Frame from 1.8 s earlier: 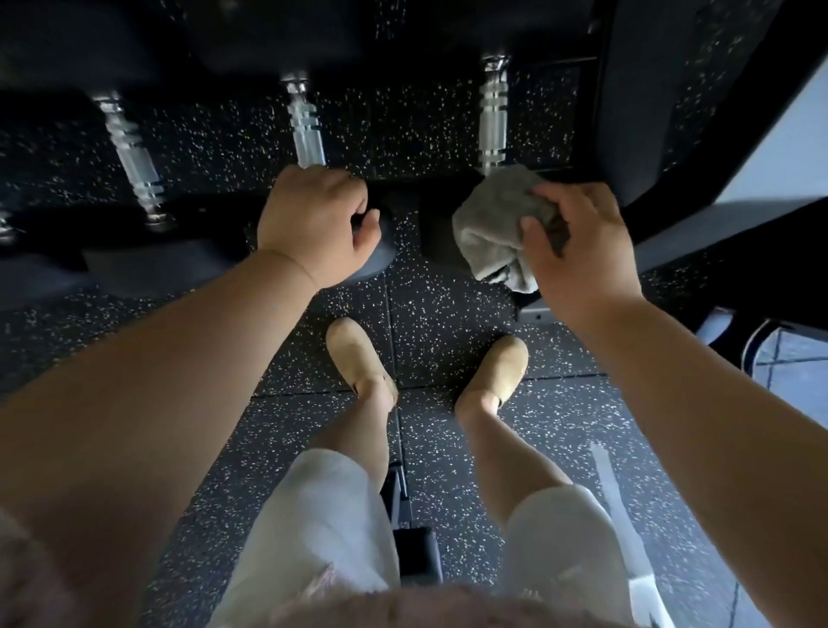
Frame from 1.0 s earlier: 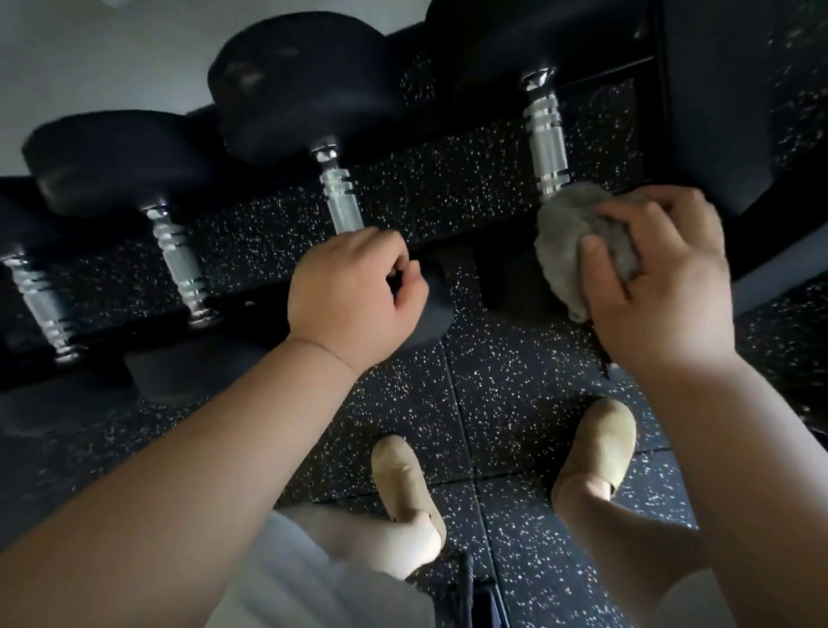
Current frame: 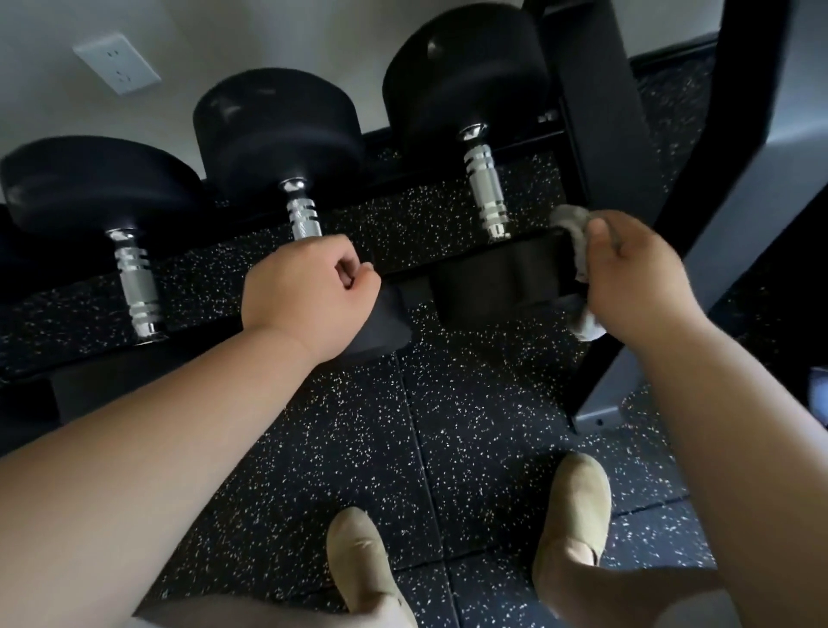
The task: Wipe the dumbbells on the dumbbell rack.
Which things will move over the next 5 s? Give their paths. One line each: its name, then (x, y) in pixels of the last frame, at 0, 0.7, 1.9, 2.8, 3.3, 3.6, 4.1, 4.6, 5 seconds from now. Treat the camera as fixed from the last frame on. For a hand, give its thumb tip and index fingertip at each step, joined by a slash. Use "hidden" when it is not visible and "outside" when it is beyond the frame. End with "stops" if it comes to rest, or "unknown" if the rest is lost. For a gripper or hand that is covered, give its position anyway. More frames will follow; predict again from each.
gray cleaning cloth: (577, 265) (546, 232) (551, 264) (528, 262) (531, 264) (520, 272) (528, 274) (523, 276) (518, 285)
right hand: (600, 222)/(582, 226) (533, 257)/(544, 225) (561, 273)/(598, 261) (512, 261)/(588, 214) (545, 230)/(594, 251) (564, 215)/(597, 268) (548, 223)/(543, 294) (497, 258)/(470, 308) (503, 255)/(535, 294)

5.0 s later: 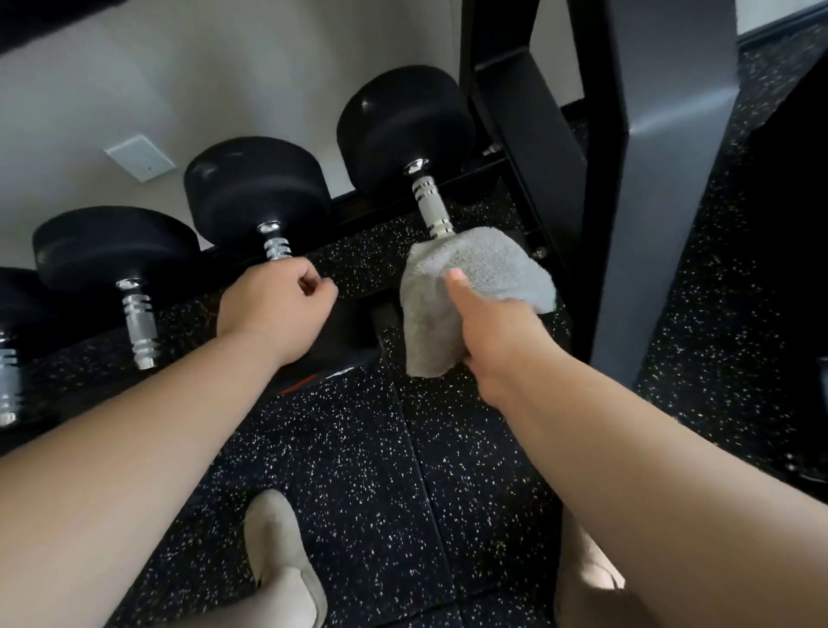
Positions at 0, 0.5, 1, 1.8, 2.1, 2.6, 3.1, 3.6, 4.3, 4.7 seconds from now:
gray cleaning cloth: (466, 287) (442, 292) (444, 296) (442, 300) (442, 295) (432, 298) (458, 273) (464, 257) stops
right hand: (438, 257)/(491, 299) (437, 305)/(487, 244) (393, 303)/(415, 232) (418, 336)/(383, 285) (434, 333)/(410, 267) (418, 225)/(432, 243) (427, 236)/(453, 229) (418, 219)/(455, 223) (417, 247)/(450, 220) (431, 246)/(448, 227)

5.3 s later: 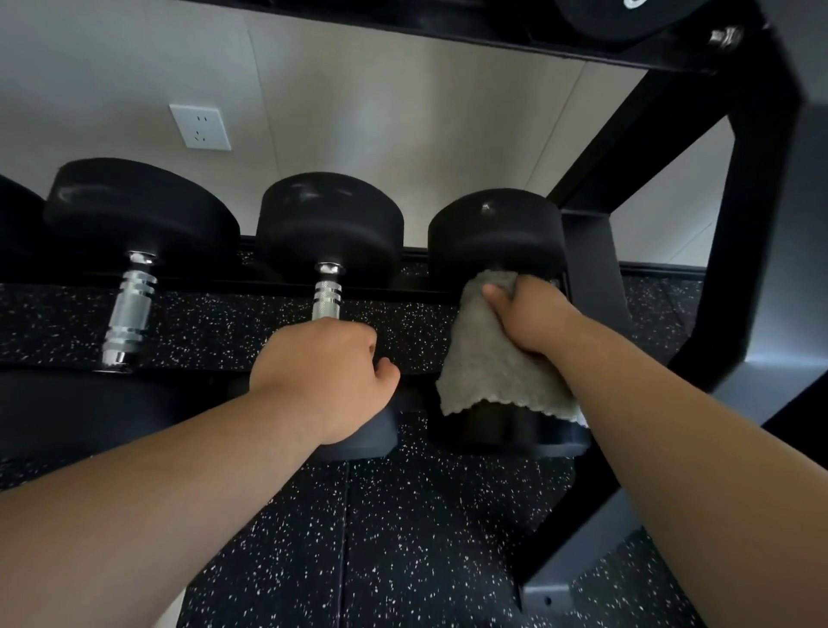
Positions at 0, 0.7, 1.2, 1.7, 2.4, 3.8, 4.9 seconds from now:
gray cleaning cloth: (498, 356) (501, 246) (486, 254) (479, 248) (468, 243) (504, 249) (483, 248)
right hand: (487, 285)/(499, 300) (508, 197)/(528, 172) (471, 202)/(502, 190) (455, 221)/(487, 187) (438, 239)/(459, 193) (545, 196)/(541, 204) (427, 207)/(435, 219)

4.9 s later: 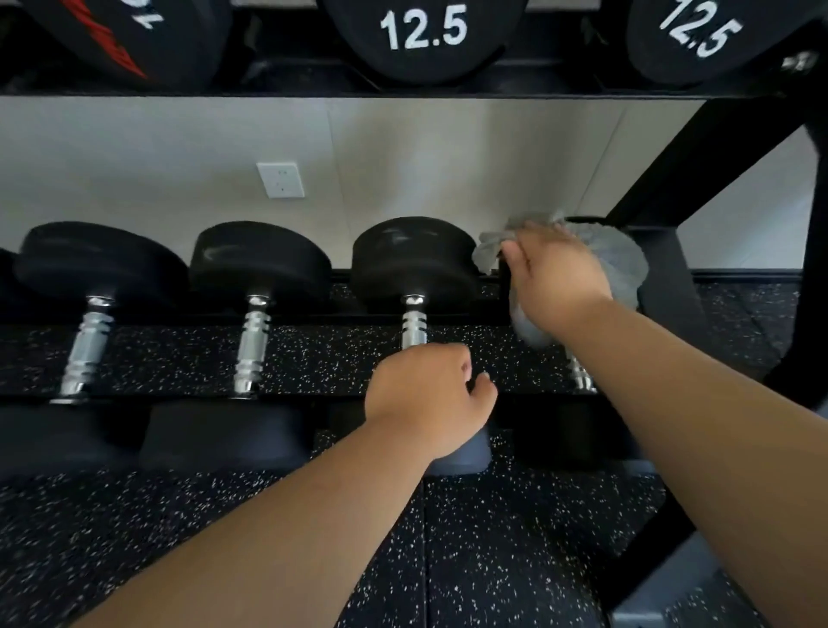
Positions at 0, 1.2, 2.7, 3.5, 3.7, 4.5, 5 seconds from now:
gray cleaning cloth: (563, 274) (390, 431) (378, 431) (412, 444) (389, 447) (380, 390) (465, 446)
left hand: (485, 369)/(463, 380) (248, 376)/(240, 400) (244, 372)/(245, 392) stops
right hand: (508, 242)/(512, 251) (339, 441)/(382, 388) (393, 458)/(395, 398) (440, 463)/(459, 422) (362, 464)/(397, 388) (352, 460)/(367, 396) (486, 415)/(477, 384)

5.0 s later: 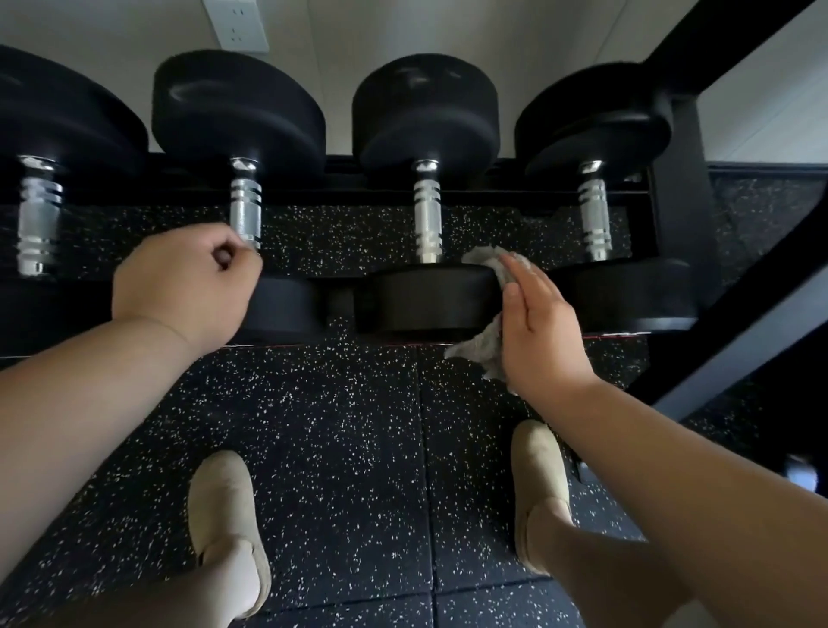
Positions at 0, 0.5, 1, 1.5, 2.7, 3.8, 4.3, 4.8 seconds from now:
gray cleaning cloth: (490, 315) (326, 258) (376, 317) (403, 299) (432, 231) (437, 227) (426, 99) (406, 105)
right hand: (516, 281)/(502, 253) (340, 309)/(311, 268) (380, 374)/(366, 315) (418, 320)/(400, 291) (414, 220)/(434, 244) (436, 246)/(450, 245) (401, 62)/(433, 12) (388, 124)/(432, 63)

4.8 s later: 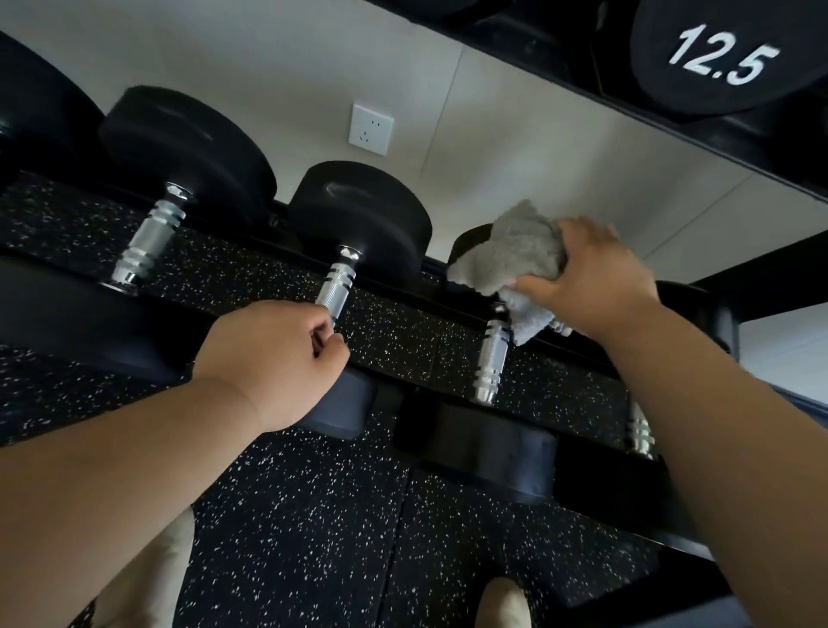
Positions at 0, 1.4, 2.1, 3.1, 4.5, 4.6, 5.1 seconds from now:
gray cleaning cloth: (515, 263) (500, 273) (553, 287) (480, 259) (317, 207) stops
left hand: (337, 329)/(323, 347) (337, 334)/(323, 348) (338, 332)/(326, 350) (338, 331)/(324, 352) (320, 334)/(307, 333) (321, 301)/(311, 314) (316, 301)/(311, 322)
right hand: (501, 277)/(544, 236) (491, 225)/(524, 230) (576, 229)/(572, 261) (470, 254)/(480, 227) (280, 197)/(310, 127) (288, 213)/(304, 147) (267, 217)/(286, 143)

